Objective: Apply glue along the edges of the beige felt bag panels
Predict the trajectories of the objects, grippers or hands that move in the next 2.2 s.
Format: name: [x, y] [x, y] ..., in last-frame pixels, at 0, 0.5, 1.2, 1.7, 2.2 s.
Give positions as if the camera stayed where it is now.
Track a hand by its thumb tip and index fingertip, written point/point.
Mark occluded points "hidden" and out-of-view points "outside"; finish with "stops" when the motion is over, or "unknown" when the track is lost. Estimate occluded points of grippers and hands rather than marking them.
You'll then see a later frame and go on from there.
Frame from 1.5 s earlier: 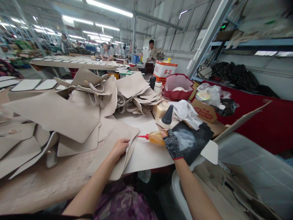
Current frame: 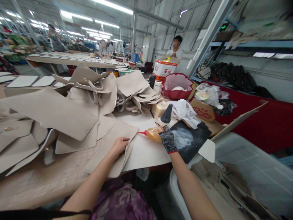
amber glue bottle with red nozzle: [154, 134] [154, 137] [152, 146] [151, 156] [151, 165]
right hand: [159, 128]/[159, 129] [159, 129]/[159, 130] [158, 137]/[157, 137] [157, 146]/[155, 147] [156, 153]/[154, 154]

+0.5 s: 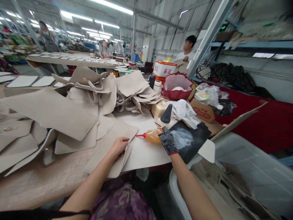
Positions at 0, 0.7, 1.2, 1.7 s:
amber glue bottle with red nozzle: [153, 136] [151, 145] [150, 156] [150, 165]
right hand: [158, 129]/[159, 129] [157, 136]/[157, 137] [156, 145]/[154, 146] [155, 153]/[153, 154]

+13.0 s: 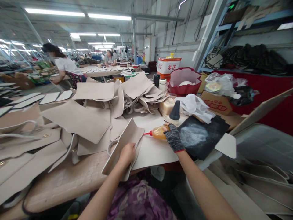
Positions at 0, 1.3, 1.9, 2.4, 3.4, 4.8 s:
amber glue bottle with red nozzle: [159, 133] [157, 157] [160, 158] [163, 131] [160, 132] hidden
beige felt bag panel: [124, 147] [124, 148] [124, 148] [124, 147] [122, 153] [108, 86]
left hand: [134, 146]/[137, 146] [134, 147]/[136, 146] [136, 147]/[137, 147] [135, 160]/[140, 158] [110, 160]/[111, 153] [1, 186]/outside
right hand: [165, 128]/[164, 126] [163, 148]/[161, 145] [166, 147]/[163, 147] [166, 133]/[160, 135] [134, 144]/[135, 141] unknown

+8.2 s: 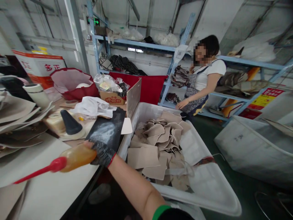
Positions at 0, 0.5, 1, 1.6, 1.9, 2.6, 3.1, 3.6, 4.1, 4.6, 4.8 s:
amber glue bottle with red nozzle: [77, 158] [55, 181] [39, 184] [46, 179] [48, 180] [50, 187] [49, 207] outside outside [54, 168] [54, 164]
right hand: [80, 143]/[76, 154] [66, 159]/[70, 158] [55, 163]/[59, 161] [59, 159]/[62, 159] [59, 159]/[64, 160] [62, 164]/[66, 166] [62, 178]/[66, 177] [61, 193]/[68, 194] [64, 194]/[72, 189] [63, 169]/[62, 170] [52, 175]/[61, 167]

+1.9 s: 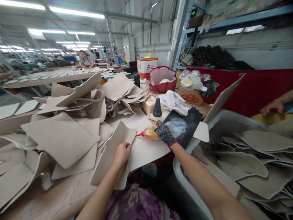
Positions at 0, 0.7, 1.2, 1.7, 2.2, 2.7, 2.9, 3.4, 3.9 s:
amber glue bottle with red nozzle: [150, 133] [150, 138] [151, 149] [152, 159] [155, 161] [156, 129] [155, 127] [151, 131] [151, 131]
beige felt bag panel: [114, 155] [114, 154] [114, 154] [114, 153] [114, 154] [115, 152] [115, 154] [116, 155] [116, 170]
left hand: [130, 145]/[131, 146] [130, 145]/[132, 146] [130, 146]/[131, 146] [130, 145]/[131, 146] [130, 145]/[132, 147] [131, 160]/[136, 155] [126, 158]/[131, 155] [107, 150]/[106, 144] [101, 173]/[98, 163]
right hand: [154, 125]/[155, 127] [154, 129]/[155, 131] [155, 137]/[155, 138] [155, 146]/[156, 149] [157, 148]/[159, 148] [156, 132]/[154, 132] [150, 132]/[153, 130] [144, 144]/[145, 139] [131, 144]/[133, 138]

